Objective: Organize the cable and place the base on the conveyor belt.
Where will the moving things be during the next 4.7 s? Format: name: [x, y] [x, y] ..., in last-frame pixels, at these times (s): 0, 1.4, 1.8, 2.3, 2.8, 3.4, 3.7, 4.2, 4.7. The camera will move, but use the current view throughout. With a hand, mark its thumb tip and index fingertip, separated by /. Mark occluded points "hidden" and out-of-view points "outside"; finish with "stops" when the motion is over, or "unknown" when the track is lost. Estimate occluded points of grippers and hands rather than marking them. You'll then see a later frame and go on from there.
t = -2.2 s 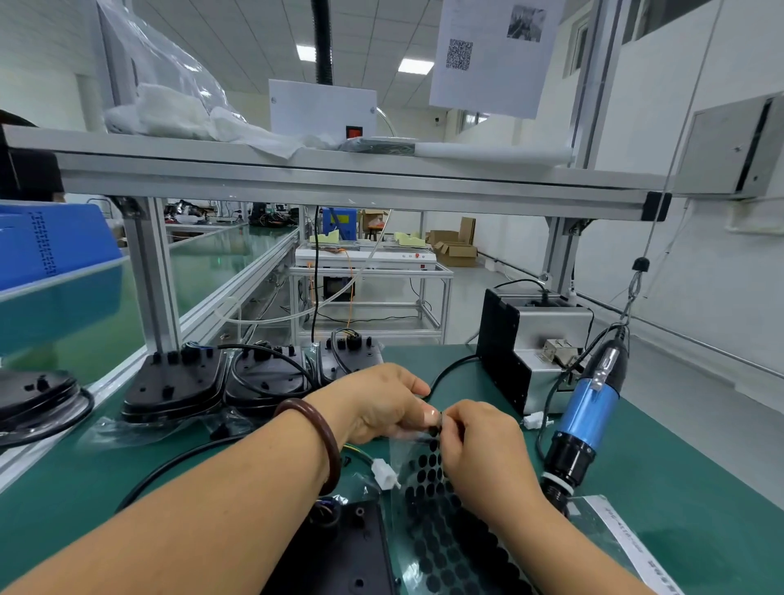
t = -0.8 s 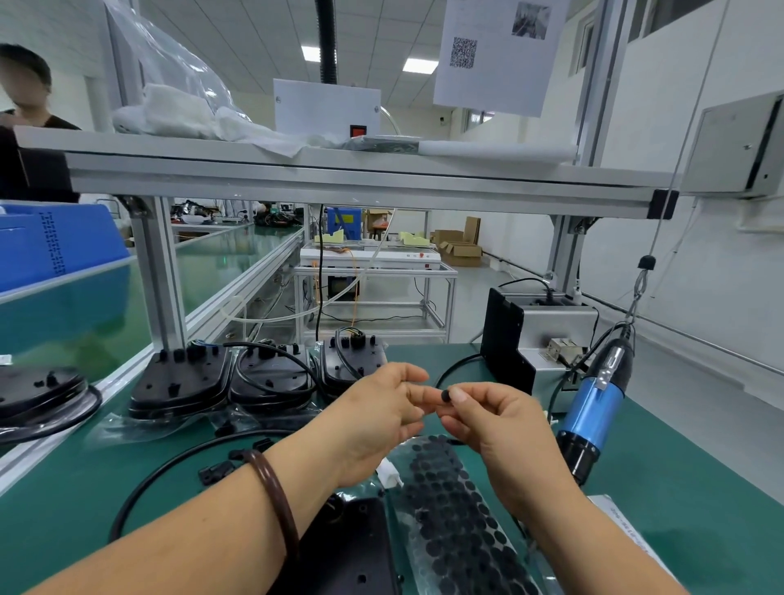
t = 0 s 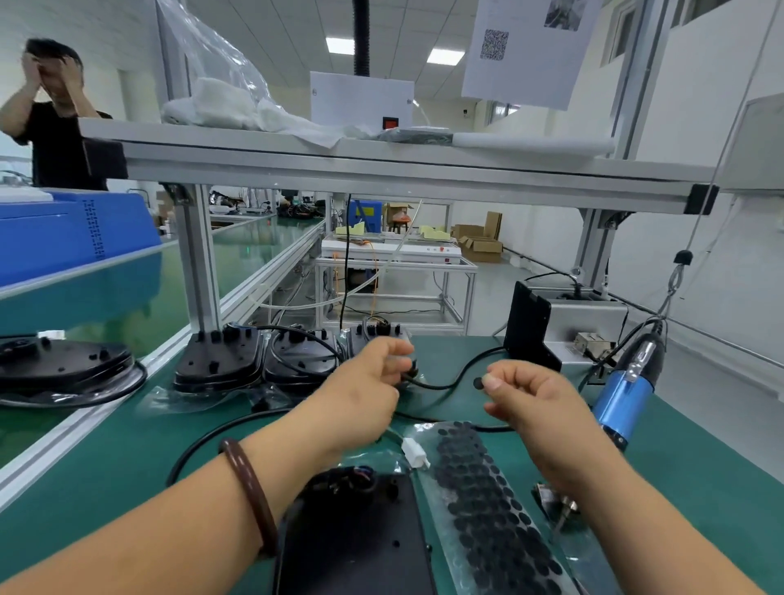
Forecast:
black base with cable: [355, 542] outside outside outside outside outside outside outside outside
round black sticker: [479, 383] [393, 537] [393, 532] [397, 535] hidden hidden hidden hidden hidden
left hand: [381, 389]/[412, 344] [336, 550]/[336, 532] [338, 550]/[340, 541] [328, 575]/[363, 558] [321, 587]/[362, 559] [357, 574]/[391, 536] [326, 585]/[370, 543] [370, 578]/[382, 561] [258, 450]/[275, 439]
right hand: [480, 379]/[483, 390] [391, 544]/[397, 556] [395, 533]/[404, 556] [399, 523]/[412, 548] [432, 474]/[414, 479] [448, 460]/[429, 464] [476, 459]/[454, 458] [485, 404]/[474, 413] [416, 441]/[425, 444]

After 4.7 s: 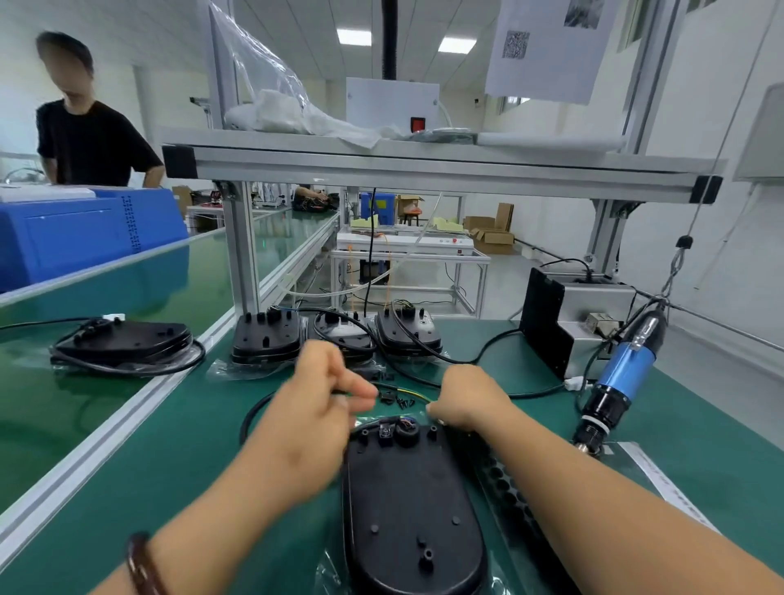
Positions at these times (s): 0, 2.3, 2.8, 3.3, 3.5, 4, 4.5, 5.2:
black base with cable: [408, 509] [403, 504] [217, 480] [47, 458] outside outside outside outside
right hand: [446, 404]/[454, 405] [446, 513]/[431, 472] unknown

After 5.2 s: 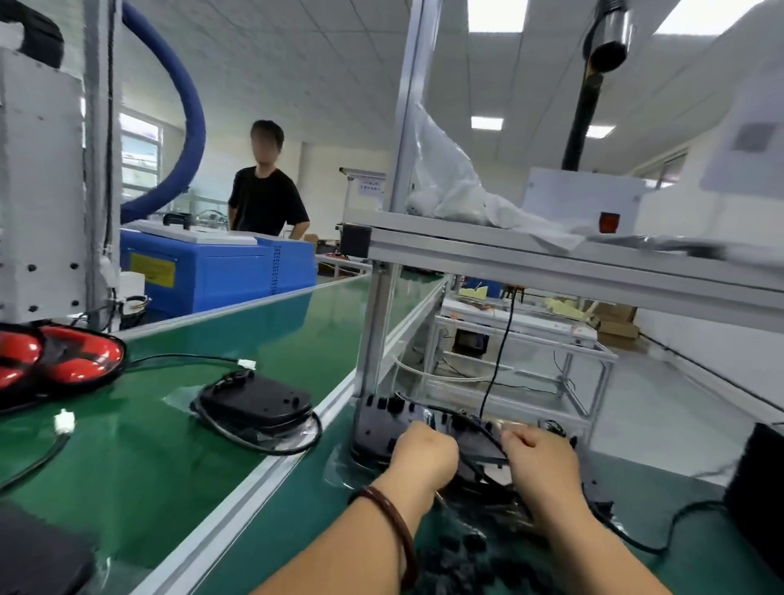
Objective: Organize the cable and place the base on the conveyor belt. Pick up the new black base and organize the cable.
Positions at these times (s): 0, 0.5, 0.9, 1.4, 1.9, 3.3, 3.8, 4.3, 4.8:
black base with cable: [480, 460] [476, 446] [487, 452] [489, 440] [445, 458] [534, 580] outside outside outside
left hand: [440, 444]/[430, 432] [461, 450]/[452, 441] [491, 443]/[502, 450] [484, 448]/[494, 447] [438, 463]/[436, 461] outside/[491, 556] outside [573, 523]/[565, 545] [576, 391]/[602, 426]
right hand: [506, 426]/[497, 442] [501, 468]/[507, 482] [514, 430]/[529, 474] [542, 407]/[522, 430] [565, 411]/[574, 412] [717, 481]/[697, 502] outside outside outside/[539, 570]

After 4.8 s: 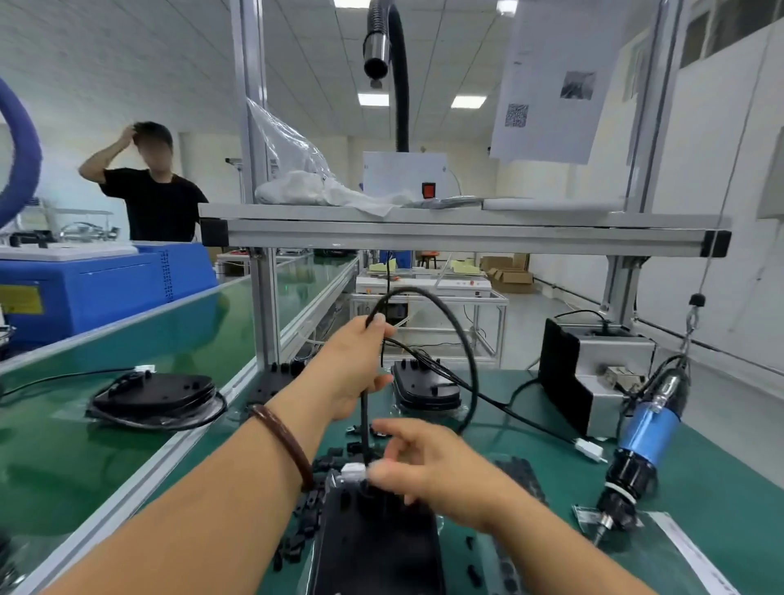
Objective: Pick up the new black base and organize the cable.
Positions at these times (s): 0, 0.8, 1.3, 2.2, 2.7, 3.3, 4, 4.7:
left hand: [379, 314]/[398, 333] [383, 485]/[381, 486] [390, 470]/[386, 472] [315, 364]/[337, 375] [366, 363]/[356, 312] [379, 358]/[376, 360] [384, 327]/[374, 330] [368, 497]/[380, 468]
right hand: [365, 462]/[364, 432] [368, 435]/[375, 449] [367, 442]/[378, 454] [499, 352]/[494, 363] [434, 359]/[426, 364] [505, 358]/[505, 374] [548, 338]/[545, 350] [580, 380]/[574, 379]

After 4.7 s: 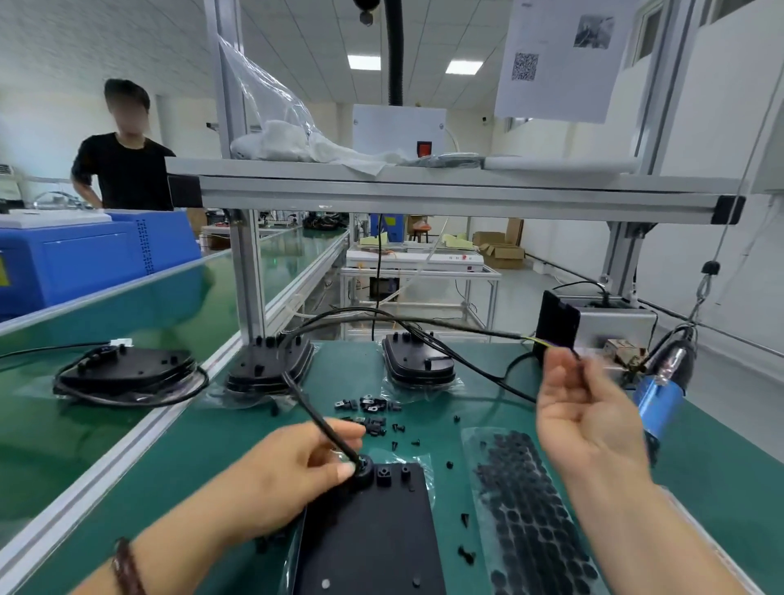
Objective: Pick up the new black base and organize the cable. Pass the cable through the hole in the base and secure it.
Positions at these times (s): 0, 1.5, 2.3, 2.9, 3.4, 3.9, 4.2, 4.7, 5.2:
small black cable clamp: hidden hidden hidden hidden [384, 411] [367, 391] [366, 390] [363, 398] [353, 433]
left hand: [358, 476]/[371, 446] [363, 418]/[369, 426] [326, 444]/[333, 452] [328, 452]/[258, 430] [331, 427]/[348, 427] [356, 393]/[376, 382] [356, 397]/[370, 383] [358, 403]/[364, 397] [334, 465]/[339, 458]
right hand: [585, 352]/[580, 351] [350, 441]/[362, 459] [489, 393]/[495, 402] [394, 414]/[384, 419] [389, 414]/[389, 423] [368, 384]/[363, 397] [370, 382]/[366, 397] [359, 385]/[362, 403] [350, 424]/[354, 440]

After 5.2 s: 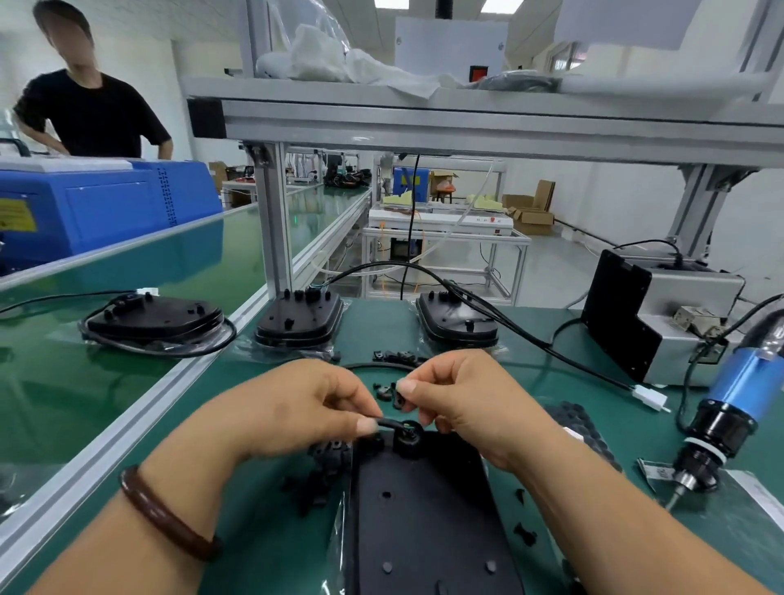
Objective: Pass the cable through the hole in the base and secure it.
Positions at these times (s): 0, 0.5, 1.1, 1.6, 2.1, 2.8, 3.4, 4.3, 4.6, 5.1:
small black cable clamp: [399, 396] [395, 397] [452, 361] [396, 408] [394, 410] [477, 342] [478, 328] [440, 427] stops
left hand: [379, 430]/[384, 423] [383, 420]/[385, 420] [385, 420]/[392, 420] [383, 422]/[387, 424] [383, 422]/[387, 424] [401, 362]/[421, 363] [490, 432]/[481, 428] [432, 438]/[430, 440] [433, 439]/[430, 439] [433, 442]/[439, 437]
right hand: [395, 386]/[401, 404] [392, 387]/[400, 406] [448, 356]/[450, 364] [385, 395]/[396, 411] [384, 401]/[395, 415] [475, 335]/[475, 342] [478, 321]/[475, 328] [431, 413]/[435, 423] [431, 408]/[435, 417] [435, 408]/[439, 425]

